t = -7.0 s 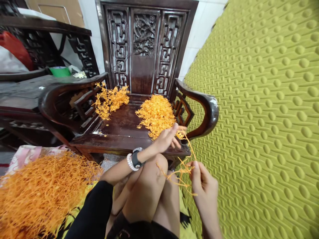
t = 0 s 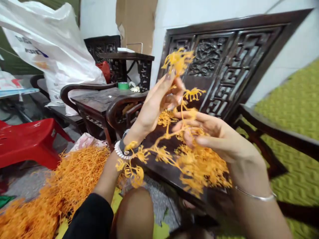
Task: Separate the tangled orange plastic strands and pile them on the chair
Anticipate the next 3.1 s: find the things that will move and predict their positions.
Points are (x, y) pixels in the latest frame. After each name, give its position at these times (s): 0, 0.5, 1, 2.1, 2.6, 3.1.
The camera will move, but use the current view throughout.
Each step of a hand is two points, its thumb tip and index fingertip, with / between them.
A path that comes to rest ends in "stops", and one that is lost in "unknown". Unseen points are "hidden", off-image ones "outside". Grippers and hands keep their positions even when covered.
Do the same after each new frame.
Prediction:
leafy orange plastic sprig: (169, 133) outside outside hidden hidden hidden
left hand: (166, 68)/(176, 90) outside outside unknown
right hand: (200, 137)/(177, 118) outside unknown

